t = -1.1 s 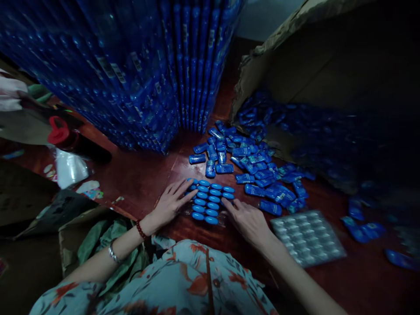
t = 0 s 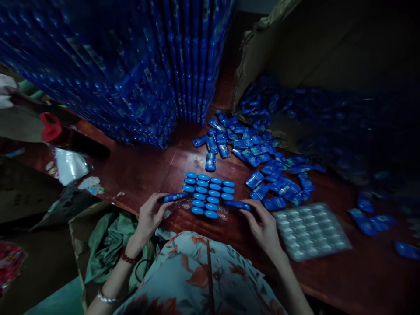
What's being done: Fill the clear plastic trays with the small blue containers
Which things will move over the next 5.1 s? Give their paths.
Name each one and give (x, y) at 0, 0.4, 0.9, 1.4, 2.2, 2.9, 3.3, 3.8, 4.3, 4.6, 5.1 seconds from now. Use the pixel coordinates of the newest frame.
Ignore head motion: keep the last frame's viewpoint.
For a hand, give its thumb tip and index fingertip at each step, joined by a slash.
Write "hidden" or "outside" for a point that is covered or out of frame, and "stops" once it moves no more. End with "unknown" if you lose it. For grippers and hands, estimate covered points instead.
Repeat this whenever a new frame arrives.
small blue container: (175, 198) (188, 188) (189, 184) stops
small blue container: (236, 205) (227, 197) stops
small blue container: (211, 162) (211, 162) (211, 162) (210, 164) (162, 191) (186, 189) stops
small blue container: (255, 180) (255, 180) (255, 180) (253, 181) (234, 212) (224, 201) stops
small blue container: hidden hidden hidden hidden (260, 195) (260, 195) (260, 195) (260, 194) (235, 243) (177, 208) (182, 200)
small blue container: hidden hidden hidden hidden (275, 204) (275, 204) (275, 204) (278, 203) (259, 218) (226, 216) (229, 222)
left hand: (168, 201)/(168, 196) (179, 202)/(187, 197) (183, 199)/(193, 195) (209, 161)/(216, 161) (158, 198)/(160, 189) (181, 202)/(189, 198) (177, 205)/(188, 196) (260, 207)/(267, 197) (221, 237)/(239, 239) (175, 213)/(181, 207) (171, 209)/(185, 201)
right hand: (245, 209)/(242, 202) (232, 210)/(221, 203) (227, 211)/(225, 199) (263, 179)/(250, 168) (242, 218)/(238, 210) (226, 212)/(218, 206) (269, 217)/(259, 203) (276, 199)/(285, 195) (265, 218)/(261, 206) (232, 226)/(225, 215) (234, 230)/(231, 220)

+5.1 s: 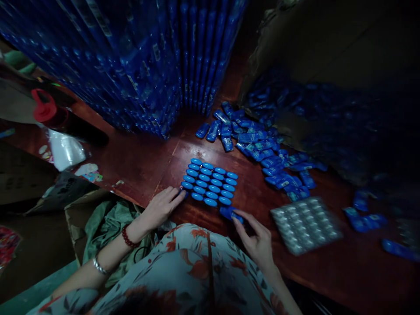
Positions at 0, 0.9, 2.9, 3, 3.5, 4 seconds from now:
clear plastic tray: (208, 186) (205, 183) outside outside hidden hidden
small blue container: (230, 214) (223, 202) hidden hidden hidden hidden
right hand: (236, 222)/(233, 212) (227, 208)/(222, 206) unknown

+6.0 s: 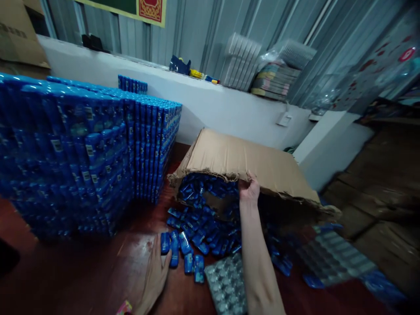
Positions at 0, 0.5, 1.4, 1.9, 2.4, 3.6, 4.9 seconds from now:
clear plastic tray: hidden hidden hidden hidden hidden (234, 289) (169, 297)
large torn cardboard box: hidden (247, 183) (237, 178) stops
stack of clear plastic trays: (228, 284) (228, 284) (228, 284) (228, 284) (237, 293) (236, 295) (234, 292)
left hand: (167, 251)/(159, 236) (181, 260)/(163, 234) (175, 253)/(166, 234) (168, 255)/(162, 238) (185, 287)/(193, 270) (204, 294)/(214, 276) (150, 301)/(158, 279)

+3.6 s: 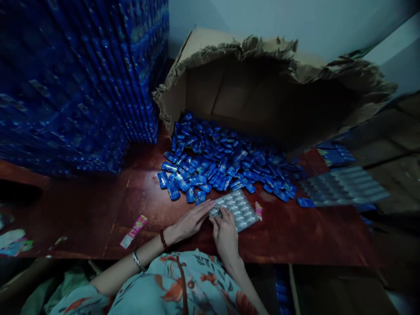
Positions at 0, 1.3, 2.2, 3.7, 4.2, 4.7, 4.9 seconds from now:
clear plastic tray: (234, 211) (175, 217) (162, 220) stops
small blue container: hidden hidden (163, 188) (150, 199) (153, 200) (147, 200) (147, 200)
small blue container: hidden hidden (182, 188) (159, 201) (160, 201) (155, 200) (155, 200)
small blue container: hidden hidden hidden (149, 178) (149, 178) (151, 177) (143, 187)
small blue container: hidden hidden hidden hidden hidden (151, 167) (161, 178)
left hand: (206, 214)/(215, 203) (159, 219)/(164, 205) (170, 185)/(168, 177) (155, 204)/(161, 199) (156, 206)/(166, 198) (153, 180)/(149, 175) (142, 190)/(143, 185)

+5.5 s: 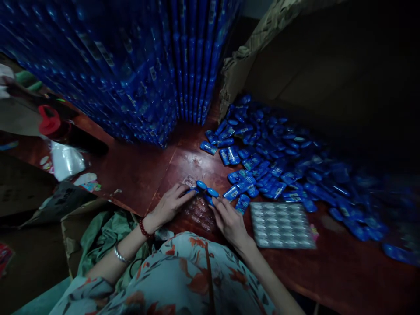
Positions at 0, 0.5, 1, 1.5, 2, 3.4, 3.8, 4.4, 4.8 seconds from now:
clear plastic tray: (200, 205) (200, 205) (200, 205) (200, 205) (200, 205) (196, 196) (200, 195) stops
small blue container: (211, 200) (208, 195) (205, 199) (209, 183) stops
small blue container: hidden hidden hidden hidden hidden (175, 188) (185, 192) (197, 188) (199, 177)
small blue container: hidden hidden hidden hidden (250, 180) (214, 195) (203, 193) (213, 189) (209, 187)
left hand: (186, 197)/(198, 191) (198, 198)/(205, 196) (196, 171)/(195, 172) (128, 224)/(126, 226) unknown
right hand: (215, 207)/(208, 198) (212, 202)/(203, 192) (214, 202)/(211, 189) (255, 191)/(250, 183) (247, 184)/(243, 173) (216, 197)/(204, 192) (210, 198)/(200, 196) (216, 197)/(206, 185) (238, 190)/(236, 181)

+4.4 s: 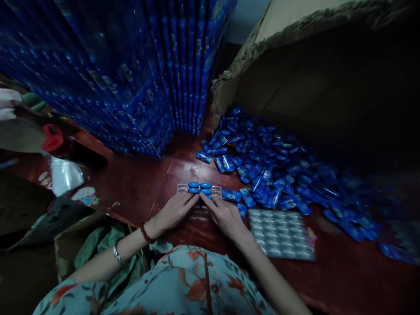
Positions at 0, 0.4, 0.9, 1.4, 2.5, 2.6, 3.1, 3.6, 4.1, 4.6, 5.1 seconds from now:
clear plastic tray: (199, 202) (199, 202) (199, 202) (199, 202) (199, 193) stops
small blue container: (194, 197) (196, 186) stops
small blue container: (204, 157) (204, 158) (165, 188) (191, 206) (191, 192) (192, 192) (193, 194) stops
small blue container: (231, 196) (230, 196) (228, 205) (202, 208) (206, 196) stops
small blue container: hidden hidden hidden hidden hidden hidden hidden (220, 164) (222, 166) (221, 166) (173, 193)
small blue container: hidden hidden hidden hidden hidden hidden hidden (229, 163) (235, 174) (237, 191) (223, 211)
left hand: (191, 205)/(200, 197) (204, 160)/(207, 151) (163, 190)/(162, 185) (184, 214)/(194, 206) (186, 198)/(196, 191) (185, 198)/(195, 191) (194, 202)/(197, 203) (198, 185)/(203, 180) (215, 163)/(223, 162) (216, 167)/(219, 164) (172, 193)/(172, 188)
right hand: (213, 205)/(203, 194) (235, 197)/(232, 189) (234, 209)/(231, 200) (212, 210)/(206, 209) (219, 219)/(210, 207) (211, 221)/(203, 209) (218, 219)/(208, 215) (229, 186)/(226, 184) (236, 179)/(235, 173) (238, 191)/(239, 184) (219, 218)/(219, 207)

